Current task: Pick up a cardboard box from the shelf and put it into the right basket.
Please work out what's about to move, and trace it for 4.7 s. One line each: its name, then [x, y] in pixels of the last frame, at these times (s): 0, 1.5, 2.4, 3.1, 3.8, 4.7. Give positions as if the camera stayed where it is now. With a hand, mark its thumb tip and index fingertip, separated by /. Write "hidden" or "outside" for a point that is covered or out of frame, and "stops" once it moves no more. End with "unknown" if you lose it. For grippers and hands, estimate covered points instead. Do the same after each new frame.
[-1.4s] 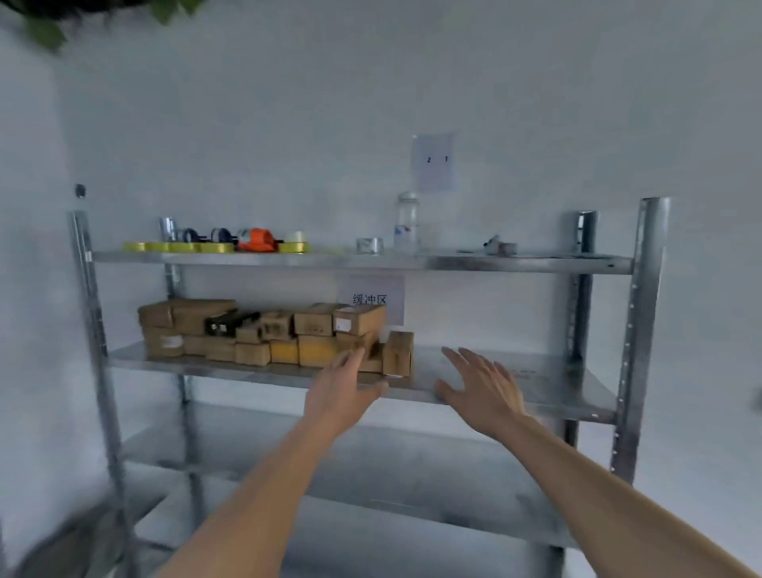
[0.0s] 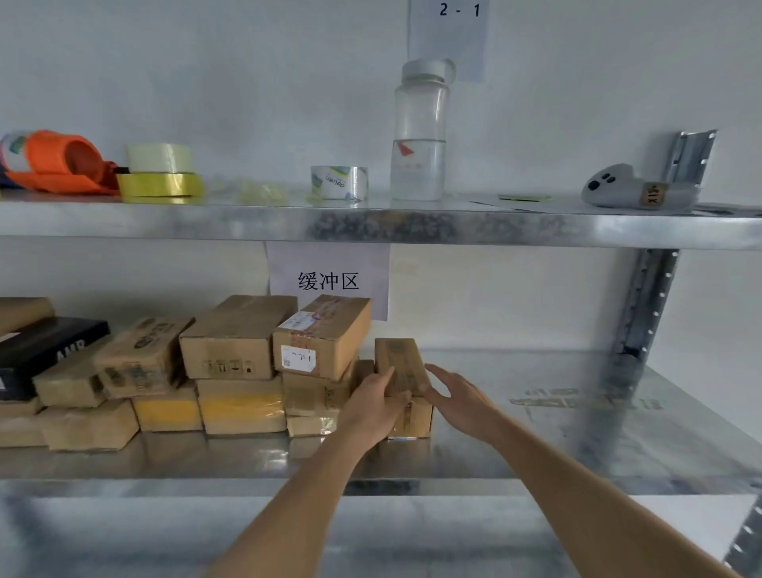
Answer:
cardboard box with blue and white label: [402, 384] [507, 334] [568, 323] [672, 356] outside hidden
left hand: [409, 390]/[394, 363] [510, 332]/[487, 321] [574, 341]/[550, 320] [655, 356]/[645, 337] outside unknown
right hand: [419, 380]/[425, 361] [525, 331]/[524, 328] [609, 352]/[606, 314] [722, 370]/[705, 349] outside unknown

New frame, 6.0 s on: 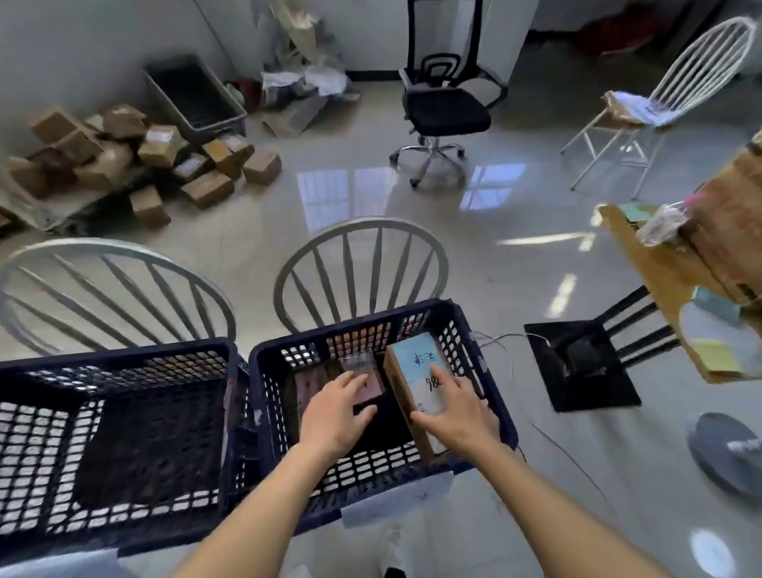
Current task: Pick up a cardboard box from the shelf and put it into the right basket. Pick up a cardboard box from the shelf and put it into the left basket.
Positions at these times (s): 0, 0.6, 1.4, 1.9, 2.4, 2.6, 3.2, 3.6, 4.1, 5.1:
cardboard box with blue and white label: [420, 391] [402, 378] [395, 378] [395, 369] [395, 369] hidden hidden hidden hidden hidden
left hand: [376, 403]/[365, 368] [375, 404]/[361, 381] [363, 417]/[349, 396] [344, 395]/[326, 371] [22, 380]/outside unknown
right hand: [413, 413]/[432, 365] [394, 391]/[411, 359] [390, 385]/[401, 355] [379, 382]/[385, 351] [117, 343]/[106, 251] unknown

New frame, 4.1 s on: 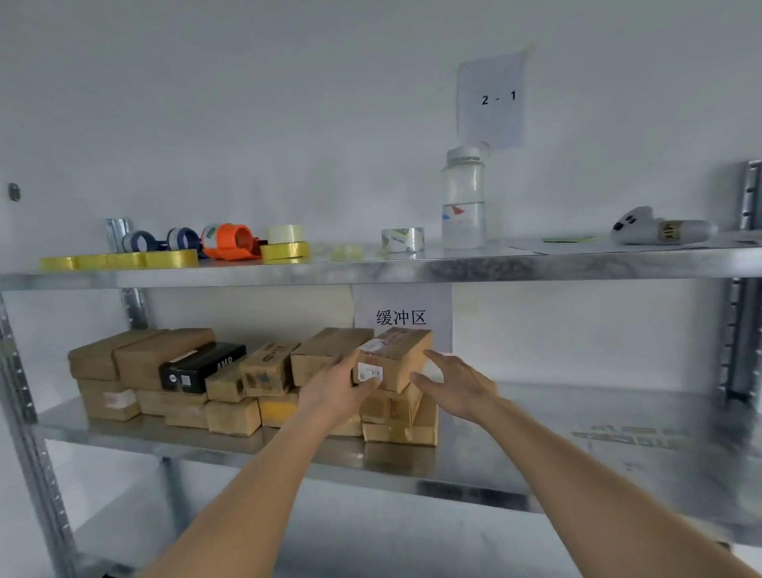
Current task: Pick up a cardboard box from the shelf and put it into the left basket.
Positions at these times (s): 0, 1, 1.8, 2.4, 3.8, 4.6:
taped cardboard box with pink note: [394, 358] [408, 330] [454, 332] [468, 339] outside hidden
left hand: [378, 373]/[361, 343] [408, 350]/[393, 333] [454, 346]/[439, 328] [460, 341]/[459, 325] outside unknown
right hand: [411, 368]/[424, 346] [412, 345]/[427, 324] [467, 341]/[466, 332] [492, 347]/[485, 338] outside unknown

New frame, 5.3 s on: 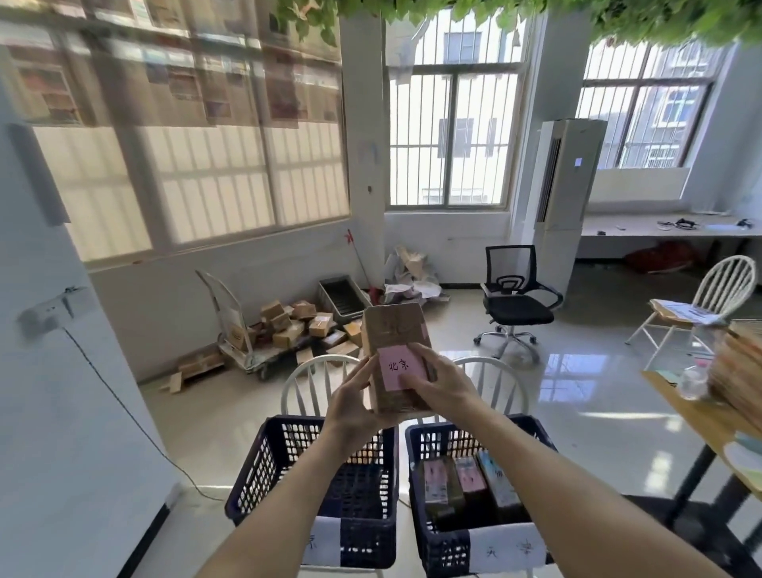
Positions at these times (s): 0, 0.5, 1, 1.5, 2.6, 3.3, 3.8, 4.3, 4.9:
taped cardboard box with pink note: [399, 360] [334, 326] [294, 363] [291, 435] [286, 484] [274, 458] [247, 416] hidden hidden
left hand: [408, 418]/[384, 350] [350, 376]/[337, 332] [278, 394]/[272, 371] [263, 435]/[259, 420] [242, 484]/[241, 477] [241, 441]/[240, 430] [201, 367]/[187, 352] outside unknown
right hand: [399, 374]/[413, 340] [325, 360]/[354, 320] [281, 385]/[309, 356] [273, 445]/[295, 425] [264, 490]/[288, 465] [272, 457]/[289, 436] [222, 360]/[230, 337] outside/[1, 272] unknown

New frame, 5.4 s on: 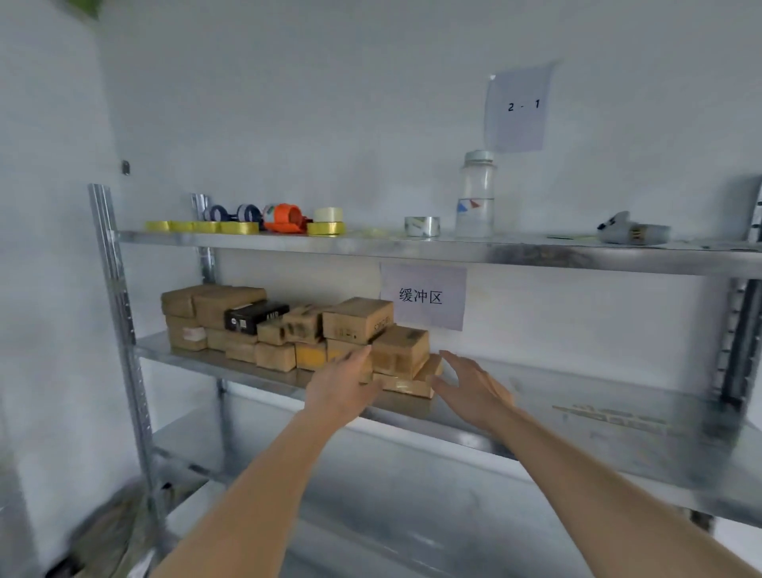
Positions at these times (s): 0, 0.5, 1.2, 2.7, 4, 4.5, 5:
cardboard box with pink note and barcode label: [400, 349] [401, 344] [406, 350] [424, 333] [453, 334] [515, 361] outside
left hand: [385, 377]/[372, 344] [389, 349]/[375, 328] [403, 340]/[392, 332] [411, 310]/[397, 309] [440, 348]/[438, 321] [490, 393]/[489, 347] [715, 561]/[739, 472]
right hand: [430, 372]/[439, 347] [406, 347]/[418, 332] [416, 342]/[418, 332] [429, 315]/[445, 316] [457, 347]/[459, 320] [495, 375]/[521, 345] [707, 501]/outside

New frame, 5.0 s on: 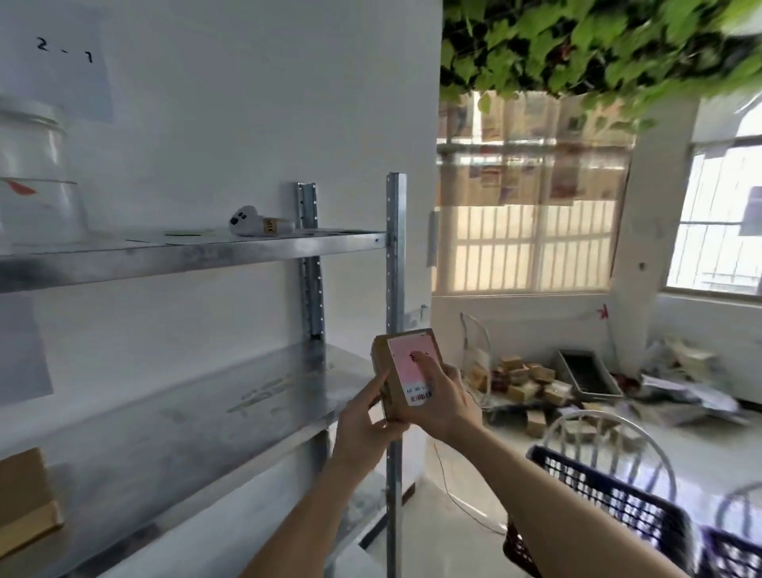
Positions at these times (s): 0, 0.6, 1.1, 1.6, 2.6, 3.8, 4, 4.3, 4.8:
cardboard box with pink note and barcode label: [408, 373] [620, 373] [751, 408] [691, 396] [591, 495] [573, 514] [573, 515] [574, 513] [578, 474]
left hand: [402, 432]/[391, 373] [592, 414]/[581, 371] [696, 419]/[675, 388] [647, 404]/[635, 383] [566, 488]/[557, 476] [549, 527]/[552, 503] [547, 527]/[551, 504] [548, 526]/[552, 503] [558, 463]/[552, 448]
right hand: [391, 401]/[416, 349] [601, 405]/[634, 351] [721, 433]/outside [670, 413]/[703, 385] [578, 498]/[599, 490] [558, 515]/[582, 508] [557, 515]/[582, 509] [562, 514]/[583, 506] [579, 469]/[586, 460]

